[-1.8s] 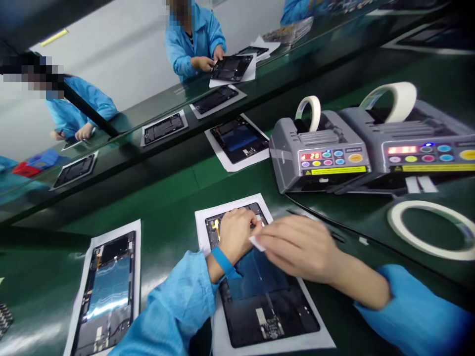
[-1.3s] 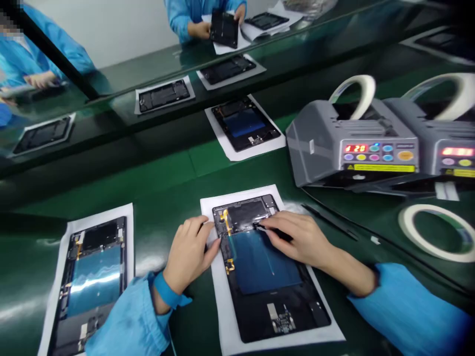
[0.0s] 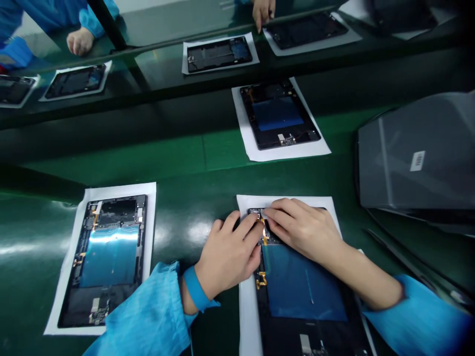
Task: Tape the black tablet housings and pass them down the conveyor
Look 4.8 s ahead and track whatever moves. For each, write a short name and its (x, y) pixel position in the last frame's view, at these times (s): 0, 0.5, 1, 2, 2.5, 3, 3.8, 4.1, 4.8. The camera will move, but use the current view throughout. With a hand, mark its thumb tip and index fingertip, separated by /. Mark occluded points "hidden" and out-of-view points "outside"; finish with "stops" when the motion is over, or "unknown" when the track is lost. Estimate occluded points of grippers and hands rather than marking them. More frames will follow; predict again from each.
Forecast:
black tablet housing on white sheet: (306, 284) (306, 284) (306, 284) (139, 252) (114, 247) stops
black tablet housing on white sheet: (278, 113) (278, 113) (278, 113) (278, 113) (278, 113) (236, 123) (280, 220) (278, 260) (283, 260)
white tape strip: (263, 214) (265, 215) (266, 216) (87, 195) hidden hidden hidden hidden hidden
left hand: (259, 246)/(264, 225) (257, 246)/(262, 225) (244, 230)/(243, 210) (85, 216)/(83, 203) (75, 220)/(74, 212) unknown
right hand: (270, 216)/(266, 213) (268, 222)/(263, 216) (293, 255)/(274, 239) (323, 269)/(310, 266) (306, 251)/(293, 247) (230, 171)/(228, 158) (316, 325)/(288, 311) outside/(302, 352) outside

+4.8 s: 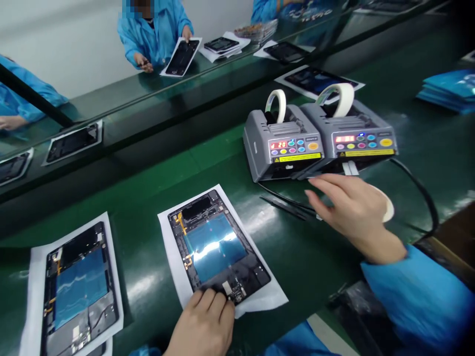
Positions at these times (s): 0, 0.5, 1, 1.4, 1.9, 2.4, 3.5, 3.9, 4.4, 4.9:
small white tape piece: (289, 166) (289, 169) (272, 198) (209, 238) (209, 236) (210, 237) stops
left hand: (225, 314)/(234, 309) (235, 319)/(234, 312) (238, 339)/(217, 305) (222, 283)/(211, 281) (220, 282)/(208, 286) (219, 278)/(210, 283) stops
right hand: (311, 193)/(308, 181) (292, 182)/(292, 173) (272, 209)/(268, 208) (218, 237)/(214, 239) stops

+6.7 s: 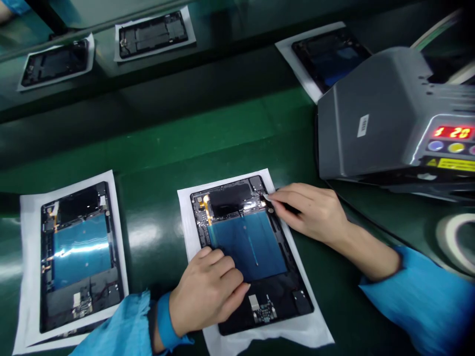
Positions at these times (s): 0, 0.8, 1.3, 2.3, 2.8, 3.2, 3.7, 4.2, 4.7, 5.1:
left hand: (247, 284)/(237, 287) (268, 204)/(259, 205) (260, 203)/(257, 206) (257, 203)/(256, 209) (256, 208)/(254, 211) (255, 206)/(254, 210) stops
right hand: (274, 202)/(268, 200) (281, 205)/(262, 199) (276, 209)/(261, 200) (273, 219)/(263, 206) (271, 221)/(262, 208) (269, 205)/(261, 195) (276, 195)/(267, 190) (276, 196)/(268, 195) stops

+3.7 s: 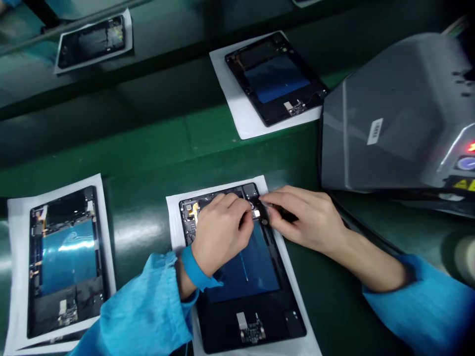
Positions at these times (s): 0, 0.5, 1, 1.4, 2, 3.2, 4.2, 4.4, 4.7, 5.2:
right hand: (269, 207)/(260, 201) (269, 209)/(260, 208) (268, 209)/(260, 208) (268, 210)/(260, 210) (267, 211)/(258, 210) (263, 204)/(259, 204) (258, 209)/(254, 208) (257, 212)/(256, 210) (265, 225)/(253, 210) (340, 287)/(332, 272)

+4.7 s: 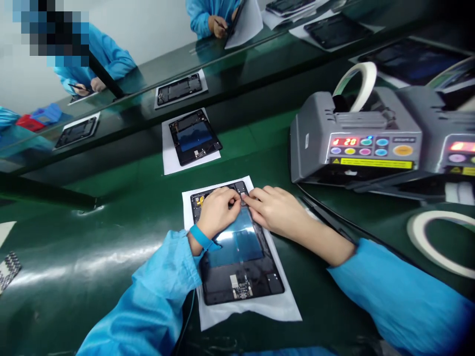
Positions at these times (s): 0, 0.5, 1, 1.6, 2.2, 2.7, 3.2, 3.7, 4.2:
black tablet housing on white sheet: (194, 136) (194, 136) (194, 136) (194, 136) (194, 136) (194, 136) (194, 136) (194, 136) (139, 152)
white tape strip: hidden outside (464, 189) (222, 217) (185, 194) (186, 197) (185, 200) (143, 204) (108, 206)
left hand: (238, 201)/(239, 204) (237, 202)/(240, 203) (240, 206)/(242, 204) (192, 223)/(198, 211) (198, 219)/(200, 205) (198, 220)/(200, 206) (197, 221)/(200, 209) (192, 219)/(195, 205) (145, 176)/(143, 174)
right hand: (251, 207)/(244, 198) (293, 235)/(283, 221) (452, 198)/(459, 189) (243, 220)/(236, 216) (205, 198)/(203, 196) (205, 199)/(203, 198) (203, 204)/(202, 201) (207, 210)/(200, 202) (234, 235)/(221, 229)

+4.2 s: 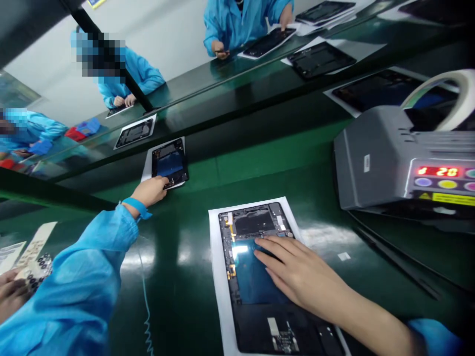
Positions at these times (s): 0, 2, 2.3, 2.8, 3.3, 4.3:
black tablet housing on white sheet: (271, 277) (143, 253) stops
black tablet housing on white sheet: (170, 164) hidden (275, 263) (281, 259) stops
small white tape piece: hidden (445, 204) (445, 204) (445, 204) (445, 204) (442, 195)
left hand: (172, 187)/(170, 185) (195, 246)/(199, 229) (221, 230)/(230, 212) (223, 227)/(229, 206) (224, 223)/(229, 206) (227, 219)/(230, 204)

